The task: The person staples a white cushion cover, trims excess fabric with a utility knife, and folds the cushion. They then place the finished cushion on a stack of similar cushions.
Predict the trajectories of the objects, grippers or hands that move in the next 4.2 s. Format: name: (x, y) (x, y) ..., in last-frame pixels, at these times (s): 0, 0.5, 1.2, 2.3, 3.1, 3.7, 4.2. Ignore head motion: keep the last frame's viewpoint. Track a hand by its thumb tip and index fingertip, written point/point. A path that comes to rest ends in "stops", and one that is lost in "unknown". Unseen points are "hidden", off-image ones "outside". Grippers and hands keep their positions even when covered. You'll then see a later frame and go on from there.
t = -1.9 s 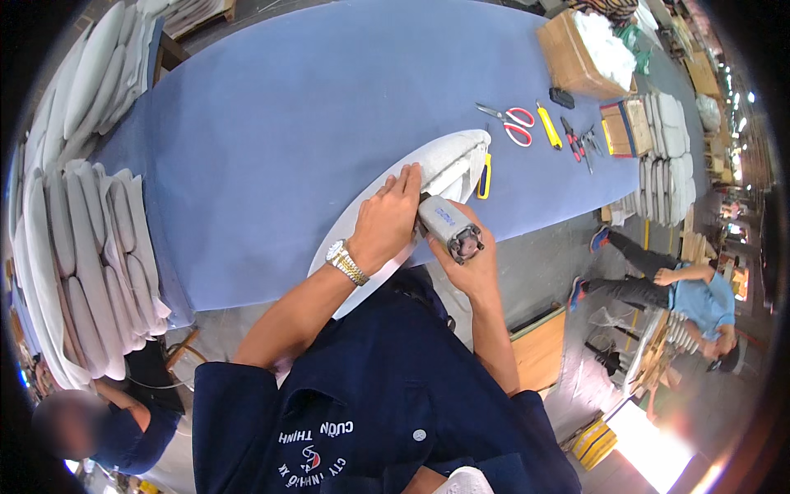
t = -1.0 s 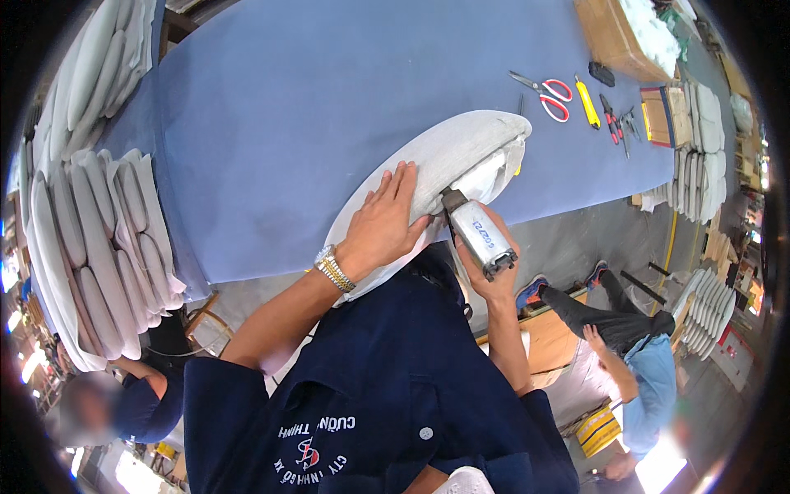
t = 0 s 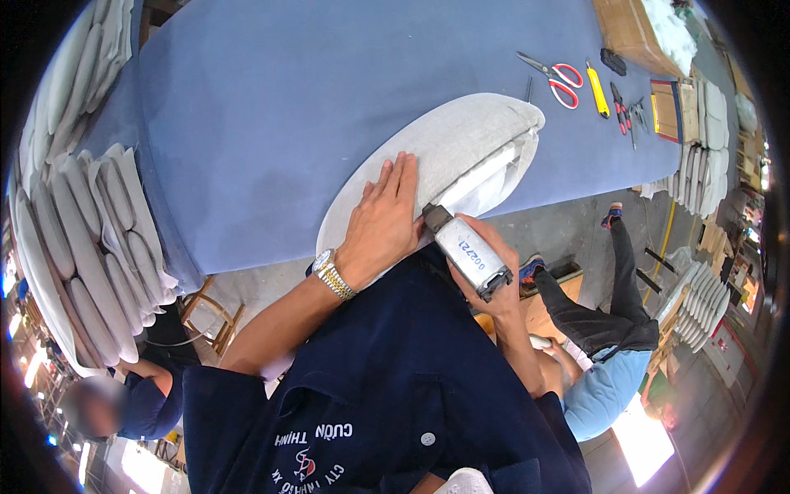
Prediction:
light grey fabric-covered cushion: (432, 175) (432, 177) (416, 162) (415, 153) (413, 141) (408, 132) (410, 134)
silver pneumatic staple gun: (468, 252) (464, 254) (415, 234) (479, 179) (478, 201) (467, 206) (465, 206)
left hand: (416, 216)/(408, 156) (412, 219)/(407, 154) (380, 207)/(362, 142) (396, 165)/(381, 134) (424, 208)/(376, 166) (420, 204)/(376, 163) (422, 200)/(379, 159)
right hand: (453, 257)/(460, 217) (449, 261)/(457, 221) (410, 254)/(405, 202) (467, 197)/(456, 163) (476, 219)/(456, 178) (465, 225)/(447, 182) (463, 226)/(445, 183)

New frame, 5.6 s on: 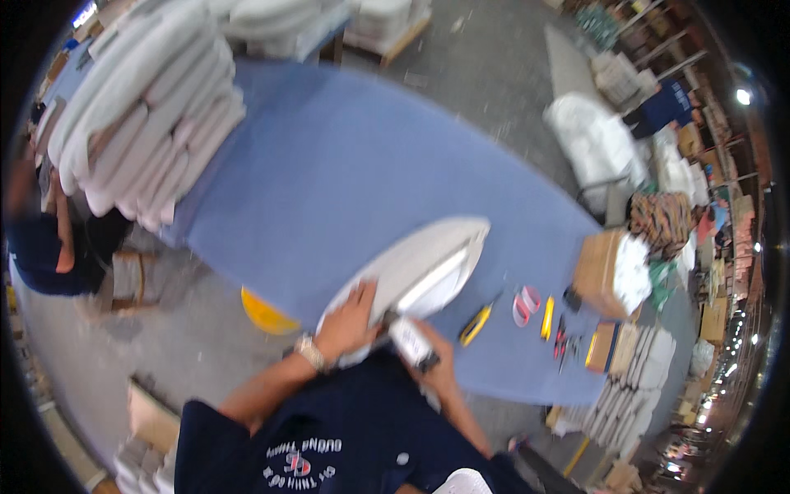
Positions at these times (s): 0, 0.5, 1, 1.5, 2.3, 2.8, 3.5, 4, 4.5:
silver pneumatic staple gun: (412, 342) (412, 345) (410, 346) (409, 350) (399, 362) (396, 363) (388, 355) (389, 370) (385, 368)
left hand: (383, 325)/(371, 279) (378, 328)/(367, 279) (372, 333)/(371, 279) (383, 343)/(383, 279) (367, 349)/(358, 296) (363, 347)/(359, 290) (356, 343)/(346, 292) (358, 354)/(352, 302) (346, 348)/(348, 295)
right hand: (405, 352)/(411, 318) (404, 353)/(407, 319) (401, 357)/(405, 323) (398, 362)/(400, 328) (388, 370)/(394, 334) (390, 372)/(391, 339) (382, 361)/(385, 328) (383, 375)/(385, 343) (376, 378)/(380, 344)

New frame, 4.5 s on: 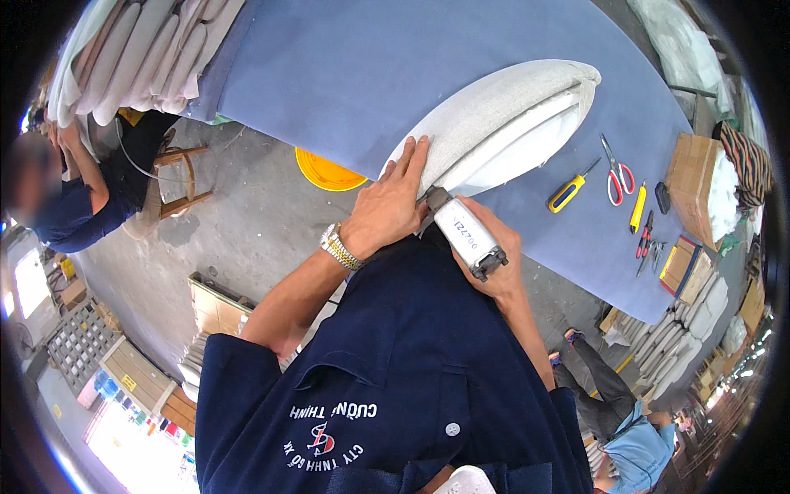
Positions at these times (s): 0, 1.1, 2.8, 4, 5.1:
light grey fabric-covered cushion: (488, 131) (482, 136) (484, 143) (491, 139) (453, 74)
silver pneumatic staple gun: (467, 232) (445, 237) (430, 247) (600, 231) (600, 231)
left hand: (417, 204)/(422, 137) (412, 217)/(414, 152) (407, 215)/(404, 156) (444, 160)/(431, 130) (406, 112)/(382, 60)
right hand: (453, 245)/(460, 201) (442, 251)/(448, 206) (435, 257)/(440, 212) (541, 144)/(529, 143) (466, 112)/(471, 69)

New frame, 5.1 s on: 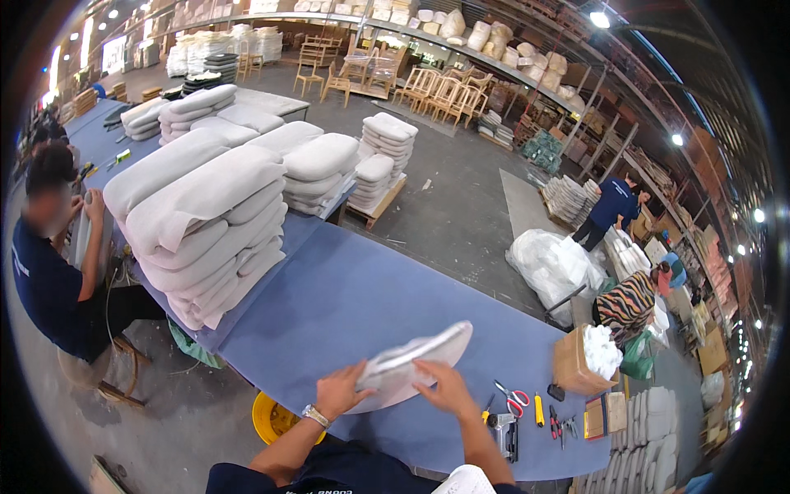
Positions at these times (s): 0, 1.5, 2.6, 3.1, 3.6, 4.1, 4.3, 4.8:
light grey fabric-covered cushion: (405, 367) (414, 388) (408, 387) (414, 411) (415, 407) (390, 402) (396, 401) (397, 429)
left hand: (376, 390)/(361, 357) (432, 418)/(397, 400) (383, 375)/(371, 368) (386, 410)/(413, 388) (353, 390)/(361, 358) (343, 390)/(348, 393) (335, 373)/(336, 369) (322, 375)/(318, 368)
right hand: (414, 387)/(415, 363) (469, 452)/(458, 447) (419, 415)/(428, 382) (417, 423)/(416, 400) (421, 426)/(428, 395) (422, 435)/(429, 403) (421, 435)/(429, 403) (461, 454)/(464, 452)

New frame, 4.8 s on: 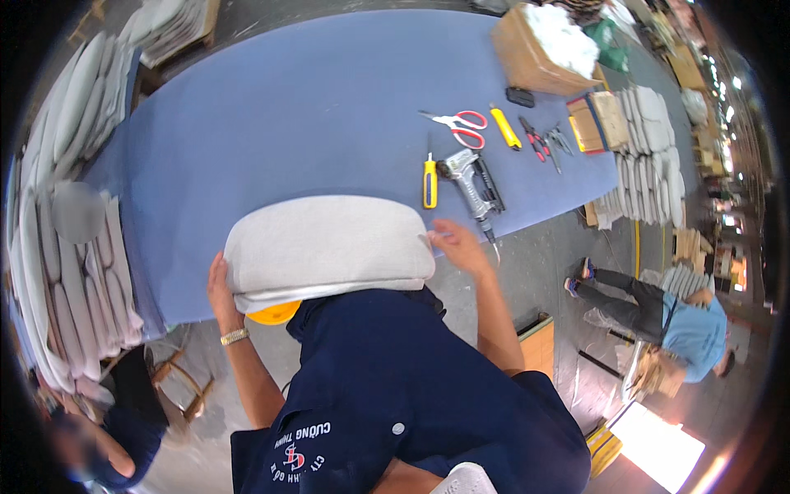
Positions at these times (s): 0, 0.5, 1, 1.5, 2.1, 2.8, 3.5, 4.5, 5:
light grey fabric-covered cushion: (331, 251) (309, 234) (339, 179) (362, 154) (368, 125) (363, 130) (366, 125) (364, 135) (363, 139)
yellow utility knife: (505, 127) (505, 127) (505, 127) (497, 128) (491, 56) (425, 44) (422, 50) (395, 61) (395, 60)
left hand: (222, 263)/(220, 253) (272, 223)/(252, 216) (338, 166)/(294, 147) (347, 98)/(315, 83) (333, 70)/(337, 55) (337, 78)/(328, 82) (349, 71)/(332, 75) (333, 71)/(327, 82) (332, 72)/(327, 83)
right hand: (424, 236)/(431, 223) (392, 250)/(391, 227) (476, 166)/(481, 153) (497, 143)/(502, 131) (490, 76)/(466, 64) (387, 60)/(388, 47) (386, 66)/(390, 52) (361, 79)/(363, 60) (363, 79)/(364, 62)

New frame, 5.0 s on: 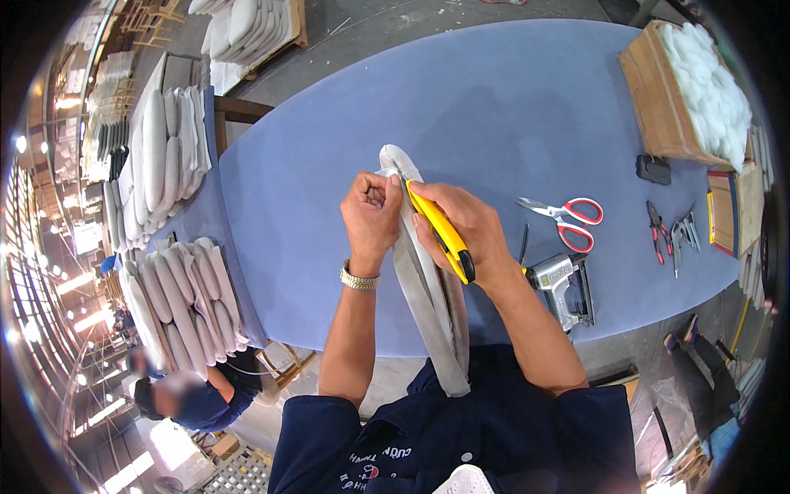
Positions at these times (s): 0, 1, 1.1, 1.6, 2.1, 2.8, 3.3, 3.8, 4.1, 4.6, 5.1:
light grey fabric-covered cushion: (428, 272) (430, 272) (431, 272) (430, 278) (427, 273) (430, 272) (427, 273) (420, 285) (415, 296) (405, 285) (410, 288)
yellow utility knife: (441, 231) (472, 283) (473, 285) (470, 284) (474, 262) (466, 278) (470, 305) (472, 353) (471, 382) (458, 386) (458, 391)
left hand: (394, 175)/(390, 190) (385, 203)/(378, 218) (387, 199)/(375, 213) (422, 200)/(402, 203) (394, 193)/(394, 207) (400, 191)/(400, 207) (399, 197)/(396, 213) (413, 202)/(394, 214) (433, 204)/(424, 199) (451, 296)/(430, 281) (456, 299)/(448, 278)
right hand: (418, 217)/(419, 189) (446, 268)/(445, 241) (446, 270)/(446, 243) (441, 266)/(445, 236) (442, 249)/(442, 217) (441, 260)/(440, 231) (450, 286)/(450, 259) (459, 333)/(460, 311) (461, 359)/(463, 340) (448, 356)/(451, 339) (442, 359)/(443, 341)

